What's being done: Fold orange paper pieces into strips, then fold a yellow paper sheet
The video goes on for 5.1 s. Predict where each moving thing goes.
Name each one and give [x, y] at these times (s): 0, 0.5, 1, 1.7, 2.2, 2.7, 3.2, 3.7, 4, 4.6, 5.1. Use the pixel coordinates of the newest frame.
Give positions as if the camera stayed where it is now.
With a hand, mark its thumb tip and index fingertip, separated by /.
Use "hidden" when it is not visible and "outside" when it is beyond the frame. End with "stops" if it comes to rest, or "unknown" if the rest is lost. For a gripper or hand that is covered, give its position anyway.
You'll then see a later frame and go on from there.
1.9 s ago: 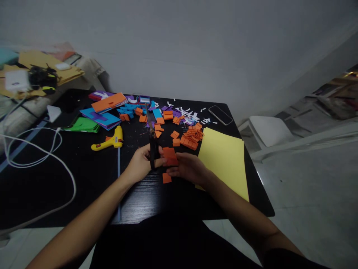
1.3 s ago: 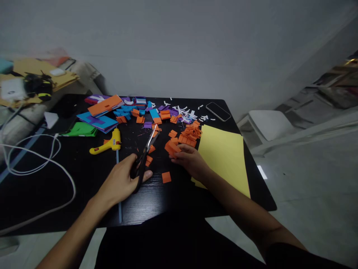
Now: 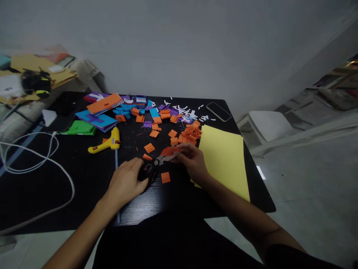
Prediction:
black-handled scissors: [157, 163] [157, 163] [158, 162] [158, 162] [153, 142] [150, 145] [152, 153] [155, 164] [158, 166] [159, 165] [161, 164]
orange paper strip: [170, 152] [170, 151] [171, 151] [174, 153] [171, 154] [166, 161] [171, 156] [172, 153] stops
left hand: [147, 172]/[143, 172] [148, 173]/[145, 171] [148, 173]/[146, 172] [149, 173]/[145, 179] [164, 160]/[158, 156] [164, 164]/[158, 159] [154, 169]/[142, 170] [153, 178]/[142, 179] [155, 180]/[144, 179] [157, 178]/[147, 179] [152, 179]/[147, 180]
right hand: [174, 153]/[177, 149] [175, 153]/[177, 149] [175, 152]/[177, 149] [175, 151]/[178, 149] [171, 157]/[175, 154] [171, 154]/[164, 161] [171, 158]/[174, 155] [173, 155]/[175, 154] [174, 154]/[178, 153] [175, 153]/[179, 151] [175, 153]/[181, 151]

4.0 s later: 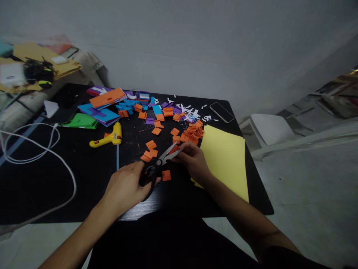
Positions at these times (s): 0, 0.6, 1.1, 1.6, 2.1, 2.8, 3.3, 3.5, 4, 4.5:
black-handled scissors: [159, 163] [161, 162] [162, 161] [161, 162] [160, 161] [160, 161] [160, 161] [160, 161] [152, 142] [152, 142]
orange paper strip: [175, 150] [176, 150] [177, 150] [176, 151] [176, 151] [176, 151] [176, 152] [177, 152] [171, 153] [170, 160]
left hand: [156, 177]/[144, 176] [158, 176]/[148, 175] [153, 176]/[147, 177] [152, 175]/[145, 175] [150, 175]/[145, 175] [149, 175]/[144, 176] [150, 175]/[146, 176] [150, 175]/[146, 180] [166, 158]/[159, 156] [167, 160]/[159, 157]
right hand: [176, 152]/[180, 151] [177, 151]/[182, 150] [178, 151]/[183, 150] [177, 151]/[182, 150] [177, 151]/[181, 149] [177, 150]/[181, 149] [177, 151]/[181, 150] [177, 150]/[181, 149] [173, 153]/[176, 153] [172, 152]/[165, 165]

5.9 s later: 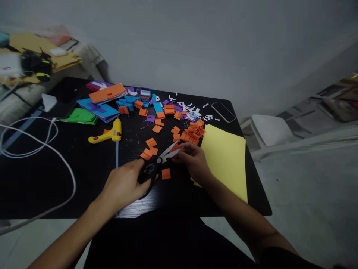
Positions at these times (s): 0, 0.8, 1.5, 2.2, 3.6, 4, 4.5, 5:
black-handled scissors: [159, 161] [159, 132] [161, 136] stops
orange paper strip: [176, 149] [170, 151] [171, 158] [170, 153] [171, 155] [170, 156] [171, 154] [172, 152]
left hand: [151, 173]/[144, 173] [152, 143]/[145, 141] [155, 142]/[156, 137] [166, 154]/[169, 154] [167, 152]/[167, 156] [166, 151]/[165, 154] [107, 138]/[103, 128] [109, 137]/[110, 127]
right hand: [176, 152]/[178, 149] [173, 157]/[171, 147] [171, 158]/[171, 152] [171, 154]/[172, 150] [170, 155]/[171, 153] [169, 158]/[169, 149] [169, 156]/[172, 151] [171, 154]/[175, 146]

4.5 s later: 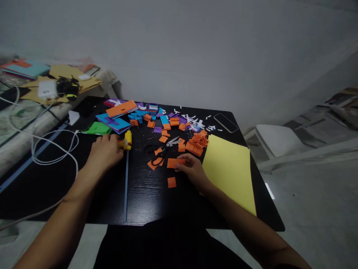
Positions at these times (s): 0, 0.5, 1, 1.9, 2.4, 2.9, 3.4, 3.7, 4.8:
orange paper strip: [176, 163] [178, 160] [178, 158] [176, 158] [173, 157] [173, 156] stops
yellow hot glue gun: [126, 142] [127, 140] [149, 146] [146, 138] [146, 138] [146, 139] stops
left hand: [119, 147]/[116, 139] [121, 147]/[122, 137] [152, 150]/[145, 154] [150, 144]/[147, 152] [150, 144]/[145, 154] [151, 141]/[147, 152] [152, 143]/[146, 152] [151, 144]/[145, 152] [148, 145]/[145, 148]
right hand: [175, 165]/[178, 160] [176, 162]/[181, 155] [178, 160]/[182, 156] [175, 158]/[179, 156] [172, 157]/[176, 155] [173, 155]/[176, 153] stops

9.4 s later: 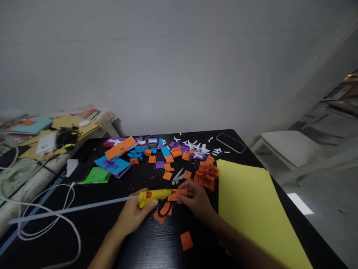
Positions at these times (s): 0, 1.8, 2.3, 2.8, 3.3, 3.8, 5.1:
orange paper strip: [177, 195] [179, 192] [180, 192] [182, 191] [184, 191] [185, 189] [183, 192]
yellow hot glue gun: hidden [154, 199] [154, 200] [141, 196] [121, 190] [121, 194] [121, 194]
right hand: [176, 196]/[179, 191] [176, 192]/[182, 187] [178, 193]/[182, 189] [181, 193]/[185, 186] [183, 193]/[186, 187] [185, 189]/[188, 185] [182, 193]/[186, 188]

